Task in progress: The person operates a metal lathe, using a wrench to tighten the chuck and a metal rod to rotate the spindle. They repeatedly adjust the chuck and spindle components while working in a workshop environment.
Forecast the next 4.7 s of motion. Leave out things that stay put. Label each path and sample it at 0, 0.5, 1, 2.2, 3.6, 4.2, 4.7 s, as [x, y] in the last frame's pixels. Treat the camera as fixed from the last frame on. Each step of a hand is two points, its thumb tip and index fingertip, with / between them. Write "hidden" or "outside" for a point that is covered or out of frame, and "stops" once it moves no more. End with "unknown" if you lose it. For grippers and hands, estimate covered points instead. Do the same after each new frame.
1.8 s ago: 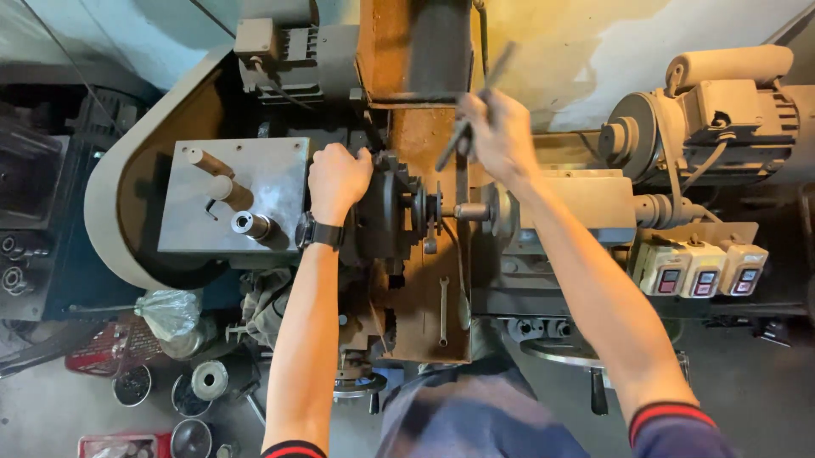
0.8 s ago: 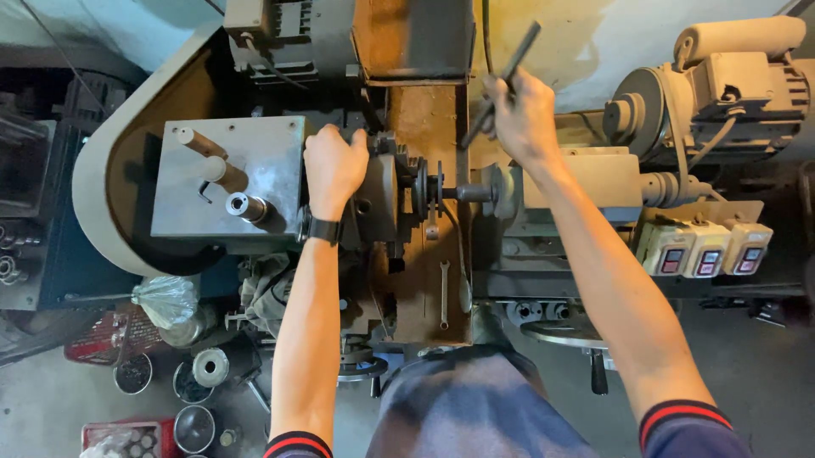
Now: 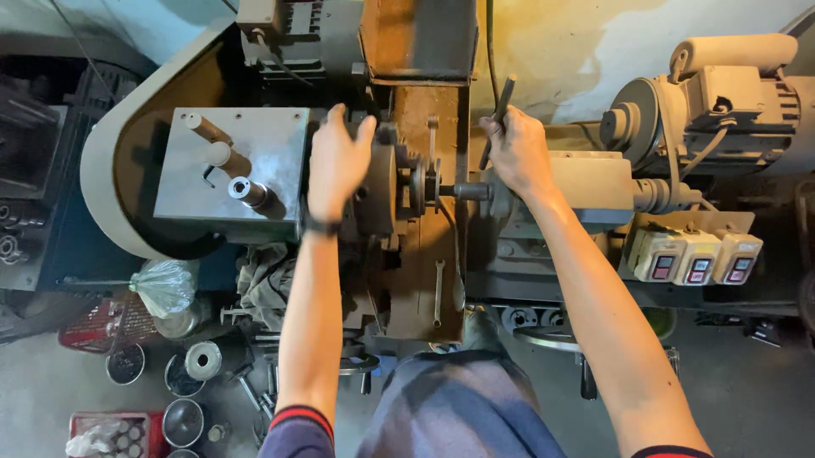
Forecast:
metal rod: [498, 122] [501, 121] [505, 118] [509, 82] [495, 123] stops
left hand: [366, 126]/[338, 109] [369, 254]/[344, 237] [359, 178]/[331, 151] [369, 123]/[345, 134] [371, 250]/[346, 235] [362, 123]/[340, 123] [371, 254]/[344, 237]
right hand: [490, 122]/[492, 121] [491, 119]/[496, 121] [494, 115]/[501, 121] [505, 70]/[500, 78] [483, 126]/[493, 124] [493, 114]/[498, 116] [492, 115]/[495, 117]

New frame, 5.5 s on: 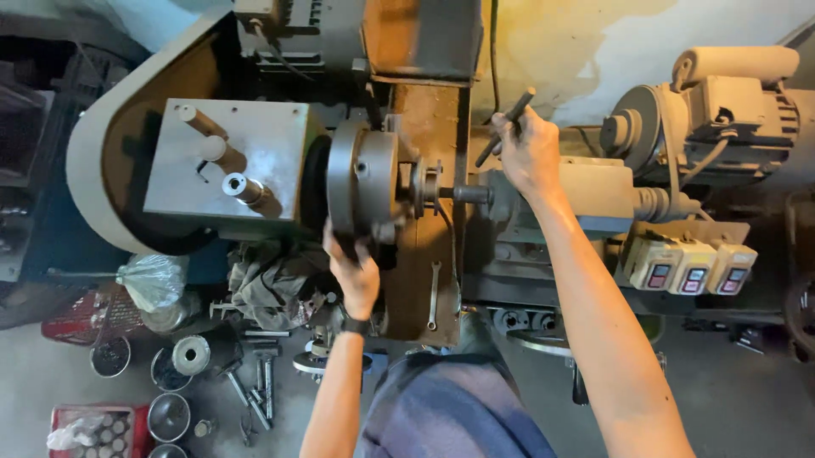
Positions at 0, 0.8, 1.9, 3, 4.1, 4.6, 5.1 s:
metal rod: [506, 127] [514, 121] [543, 123] hidden hidden hidden hidden
small steel wrench: [434, 295] [434, 295] [434, 295] [436, 307] [454, 232] [449, 223] [446, 223]
left hand: [361, 239]/[331, 219] [354, 206]/[324, 185] [358, 157]/[334, 141] [364, 122]/[335, 118] [359, 124]/[335, 135] [358, 122]/[334, 125] [359, 125]/[333, 121]
right hand: [501, 116]/[502, 118] [510, 106]/[508, 115] [547, 115]/[539, 118] [435, 265]/[438, 274] [449, 243]/[450, 234] [439, 226]/[441, 218] [441, 227]/[443, 223]

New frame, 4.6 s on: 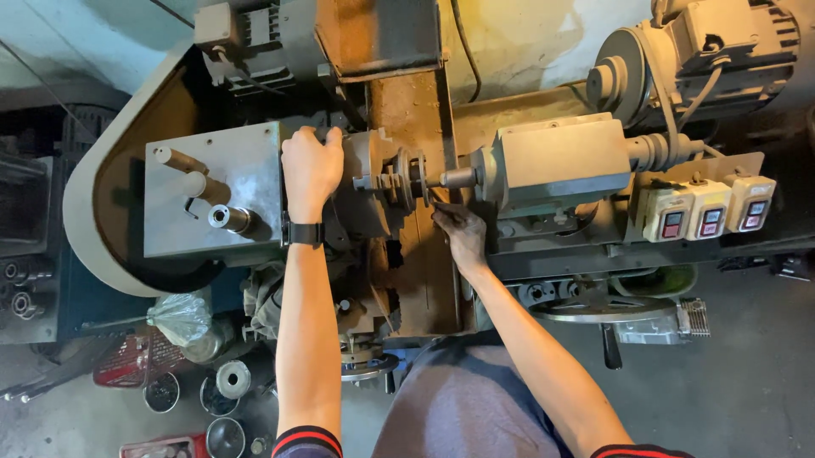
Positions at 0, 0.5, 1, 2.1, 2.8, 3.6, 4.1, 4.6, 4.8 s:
small steel wrench: [447, 212] [444, 212] [443, 213] [438, 217] [438, 216] [435, 226] [436, 214] [438, 288] [429, 292]
left hand: [336, 129]/[314, 136] [337, 132]/[313, 133] [340, 147]/[319, 140] [337, 187]/[309, 166] [344, 207]/[311, 188] [341, 179]/[304, 159] [343, 188]/[313, 169] [340, 139]/[314, 136] [337, 135]/[315, 143]
right hand: [438, 216]/[439, 208] [440, 217]/[442, 213] [445, 219]/[442, 211] [440, 219]/[436, 213] [442, 218]/[441, 213] [440, 215]/[438, 212] [441, 216]/[442, 221] [439, 260]/[445, 255] [446, 242]/[447, 237]

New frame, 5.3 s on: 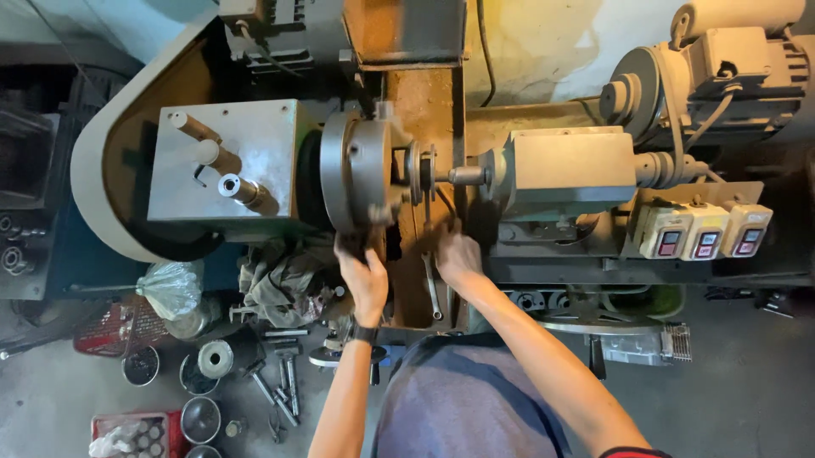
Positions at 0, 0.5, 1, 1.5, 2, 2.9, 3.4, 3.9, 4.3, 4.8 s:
metal rod: hidden [443, 287] [459, 273] [455, 277] [454, 268] [452, 272] [445, 282] [447, 284] [444, 284] [406, 298]
left hand: [365, 243]/[337, 225] [352, 126]/[326, 121] [360, 242]/[324, 227] [360, 114]/[337, 120] [347, 194]/[311, 171] [365, 239]/[334, 221] [358, 109]/[332, 109] [359, 220]/[326, 198] [352, 348]/[348, 340] [390, 357]/[380, 351]
right hand: [444, 248]/[447, 230] [439, 299]/[442, 298] [449, 279]/[447, 279] [442, 280]/[440, 280] [443, 270]/[439, 271] [441, 274]/[439, 275] [435, 283]/[434, 284] [438, 285]/[436, 286] [437, 287]/[436, 288] [407, 300]/[406, 299]

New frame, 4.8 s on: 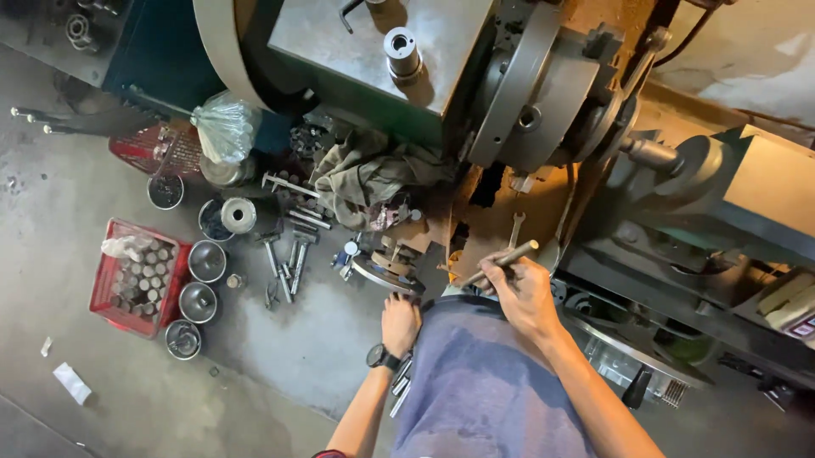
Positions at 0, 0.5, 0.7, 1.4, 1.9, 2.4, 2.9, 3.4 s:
metal rod: [497, 265] [488, 271] [490, 268] [475, 252] [471, 253] [469, 255] [470, 260] [492, 258]
small metal handwheel with black handle: [385, 276] [383, 277] [386, 274] [390, 275] [411, 273] [406, 273] [405, 279] [421, 281]
left hand: [416, 305]/[408, 294] [402, 301]/[404, 294] [365, 279]/[360, 279] [409, 307]/[402, 306] [364, 268]/[342, 262] [385, 262]/[354, 254] [368, 252]/[371, 257] [349, 240]/[333, 261]
right hand: [488, 266]/[486, 264] [477, 272]/[475, 274] [477, 270]/[476, 270] [463, 256]/[461, 254] [458, 254]/[458, 255] [455, 258]/[455, 258] [456, 261]/[456, 262] [476, 263]/[475, 262]

